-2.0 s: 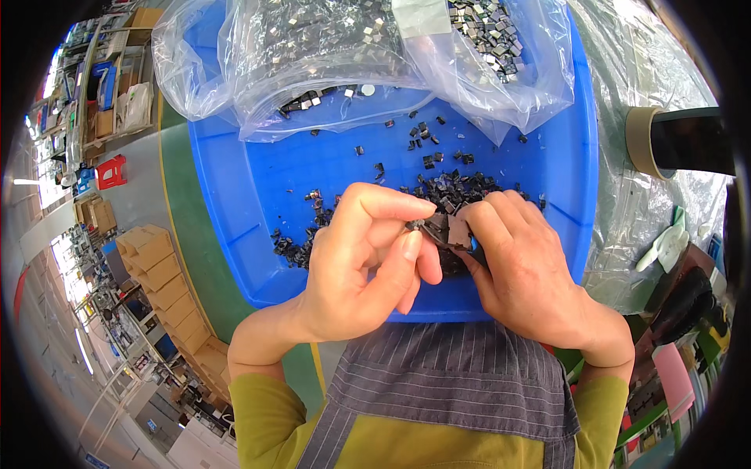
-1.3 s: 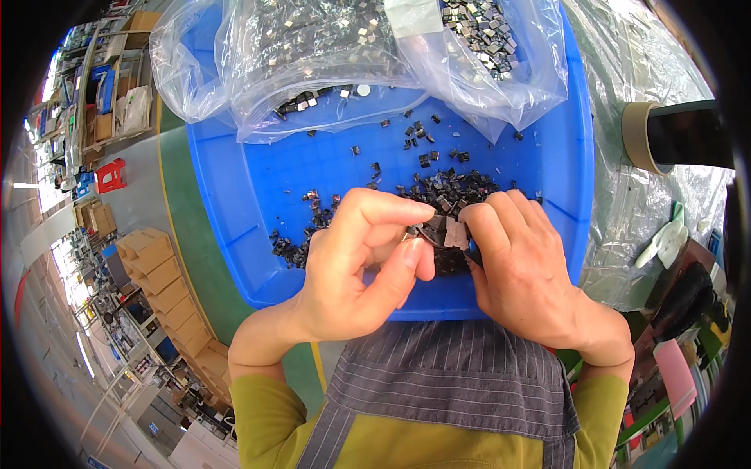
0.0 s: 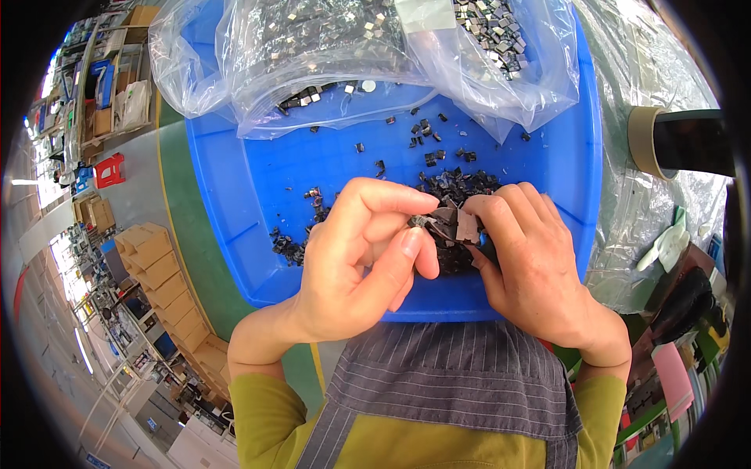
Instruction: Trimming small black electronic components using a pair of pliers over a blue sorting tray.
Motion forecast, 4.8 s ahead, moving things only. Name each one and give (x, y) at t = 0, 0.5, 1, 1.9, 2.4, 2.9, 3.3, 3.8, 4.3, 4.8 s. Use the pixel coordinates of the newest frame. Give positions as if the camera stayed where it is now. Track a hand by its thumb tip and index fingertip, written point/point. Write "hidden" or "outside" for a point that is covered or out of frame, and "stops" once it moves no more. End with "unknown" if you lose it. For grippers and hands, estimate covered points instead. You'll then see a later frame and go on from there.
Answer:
blue-handled cutting pliers: (469, 227) (467, 226) (468, 227) (465, 228) (466, 235) (466, 229) (467, 236) (465, 228) (467, 246) (468, 246)
small black electronic component: (417, 222) (422, 221) (427, 225) (422, 224) (421, 231) (424, 226) (423, 229) (424, 224) (428, 232) (430, 232)
left hand: (408, 234)/(421, 196) (412, 235)/(424, 192) (419, 239)/(429, 195) stops
right hand: (484, 247)/(475, 211) (488, 237)/(475, 205) (487, 248)/(475, 212) (494, 246)/(476, 201) (485, 245)/(481, 233) (488, 237)/(481, 216) (485, 249)/(484, 237) (488, 243)/(476, 206) (465, 267)/(472, 245) (463, 266)/(472, 243)

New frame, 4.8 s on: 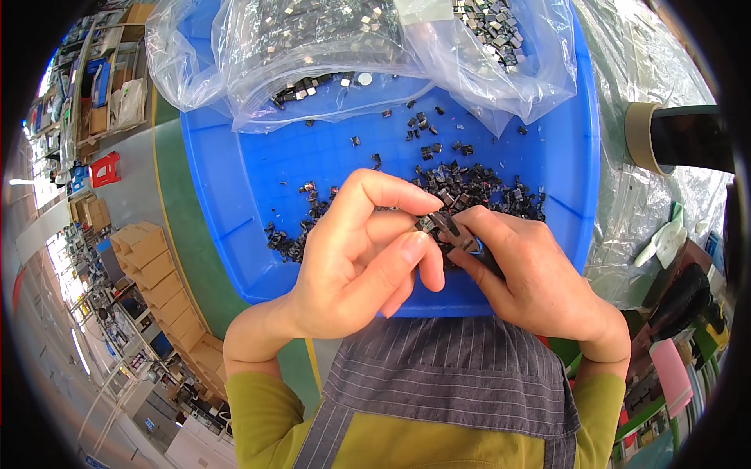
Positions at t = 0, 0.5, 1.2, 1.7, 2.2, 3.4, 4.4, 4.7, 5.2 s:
blue-handled cutting pliers: (465, 239) (467, 242) (469, 257) (469, 250) (468, 248) (482, 218) (491, 261) (540, 255) (466, 287)
small black electronic component: (426, 224) (429, 230) (433, 247) (431, 234) (431, 242) (407, 270) (429, 227) (429, 217) hidden
left hand: (414, 234)/(423, 198) (415, 240)/(427, 200) (424, 245)/(437, 176) (421, 225)/(441, 178) (429, 243)/(416, 241) (403, 249)/(405, 231) (403, 231)/(416, 225) (405, 214)/(417, 201) (353, 119)/(365, 92)
right hand: (459, 260)/(468, 236) (461, 264)/(464, 238) (454, 295)/(446, 268) (451, 288)/(447, 260) (452, 280)/(450, 250) (458, 257)/(463, 235) (487, 268)/(491, 227) (500, 277)/(508, 239) (491, 276)/(480, 239)

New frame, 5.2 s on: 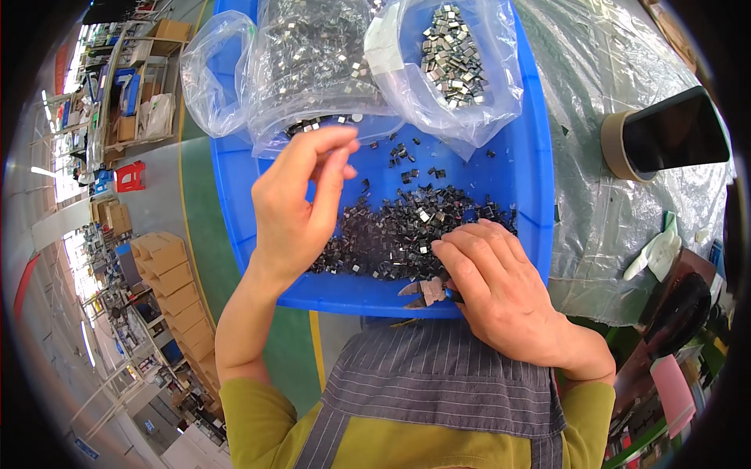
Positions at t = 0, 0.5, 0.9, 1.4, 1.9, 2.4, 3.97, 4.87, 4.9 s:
blue-handled cutting pliers: (437, 291) (450, 285) (467, 270) (450, 225) (467, 233) (469, 234) (444, 256) stops
small black electronic component: hidden hidden hidden (404, 215) (422, 224) (424, 225) (410, 239) stops
left hand: (342, 150)/(350, 129) (378, 113)/(369, 98) (357, 140)/(349, 134) (393, 219)/(395, 181) (412, 235)/(414, 194) (414, 233)/(420, 191) (391, 240)/(390, 218) (397, 235)/(399, 220) (400, 240)/(404, 226)
right hand: (461, 283)/(447, 248) (461, 289)/(451, 264) (459, 282)/(456, 257) (444, 243)/(445, 217) (444, 250)/(443, 215) (445, 248)/(447, 218) (423, 277)/(430, 259) (426, 271)/(439, 250) (426, 271)/(438, 252)

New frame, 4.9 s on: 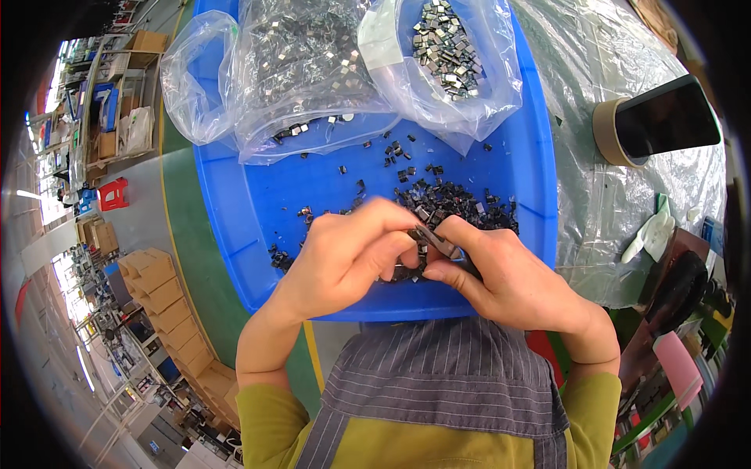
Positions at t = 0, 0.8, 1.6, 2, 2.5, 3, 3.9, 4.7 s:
blue-handled cutting pliers: (449, 250) (446, 253) (457, 226) (456, 234) (454, 236) (452, 237) (452, 248) (446, 255)
small black electronic component: (415, 234) (412, 240) (400, 228) (399, 228) (401, 231) (402, 232) (411, 241) (409, 243)
left hand: (403, 242)/(406, 227) (387, 213)/(413, 197) (398, 241)/(408, 201) (395, 243)/(398, 197) (398, 245)/(402, 200) (399, 246)/(403, 203) (405, 254)/(412, 204) (397, 246)/(423, 193)
right hand: (431, 272)/(441, 251) (429, 269)/(440, 242) (446, 245)/(449, 221) (461, 251)/(447, 216) (462, 256)/(446, 222) (461, 258)/(447, 225) (442, 267)/(435, 243) (432, 285)/(425, 263)

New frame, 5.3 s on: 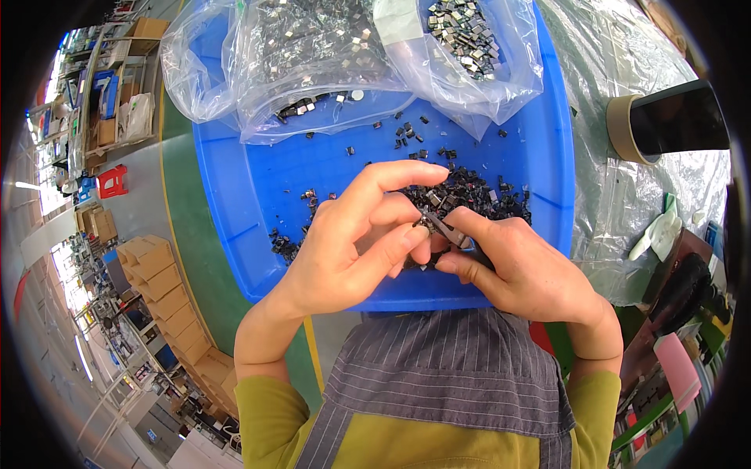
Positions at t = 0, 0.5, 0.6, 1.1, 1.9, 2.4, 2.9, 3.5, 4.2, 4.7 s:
blue-handled cutting pliers: (461, 240) (466, 234) (467, 233) (459, 233) (454, 229) (449, 229) (446, 231) (445, 231) (459, 233) (494, 260)
small black electronic component: (424, 225) (432, 229) (433, 226) (424, 229) (402, 236) hidden hidden hidden (401, 222) (397, 217)
left hand: (413, 230)/(433, 171) (414, 225)/(417, 211) (415, 231)/(420, 212) (418, 186)/(446, 193) (399, 196)/(411, 180) (396, 203)/(409, 183) (394, 206)/(414, 189) (398, 194)/(413, 186) (386, 201)/(401, 179) (382, 195)/(396, 174)
right hand: (446, 265)/(449, 240) (446, 260)/(453, 231) (447, 260)/(453, 231) (452, 242)/(459, 222) (485, 235)/(449, 186) (482, 232)/(454, 196) (463, 227)/(454, 196) (463, 230)/(460, 210) (475, 248)/(456, 216) (482, 275)/(469, 237)

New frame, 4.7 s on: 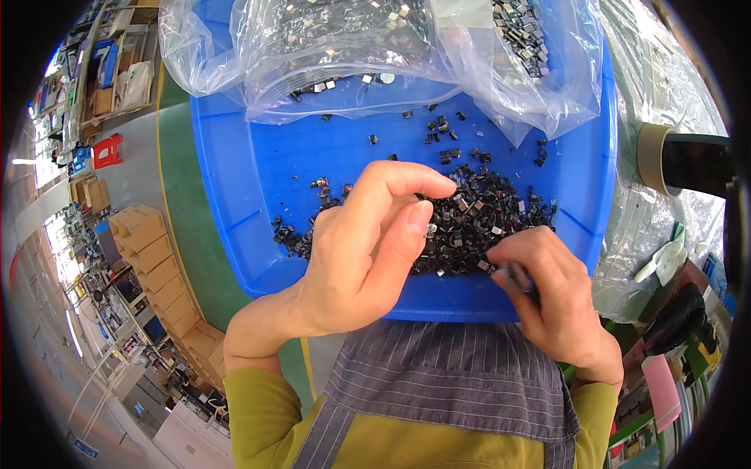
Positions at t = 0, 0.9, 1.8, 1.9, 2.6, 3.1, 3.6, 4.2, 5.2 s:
blue-handled cutting pliers: (518, 277) (528, 269) (498, 220) (502, 222) (521, 236) (516, 238) (513, 237) (506, 246) (498, 255)
small black electronic component: hidden hidden (463, 205) (474, 215) (491, 231) (488, 233) (487, 234) (476, 237) (476, 235)
left hand: (418, 204)/(433, 179) (367, 86)/(363, 76) (451, 219)/(446, 185) (454, 224)/(453, 185) (469, 242)/(489, 189) (464, 242)/(491, 189) (466, 242)/(493, 190) (469, 248)/(494, 216) (453, 226)/(457, 209)
right hand: (502, 289)/(498, 253) (496, 280)/(508, 263) (493, 242)/(500, 221) (489, 242)/(497, 220) (487, 252)/(494, 218) (485, 252)/(492, 219) (486, 253)/(493, 219) (482, 253)/(498, 236) (477, 275)/(482, 252)

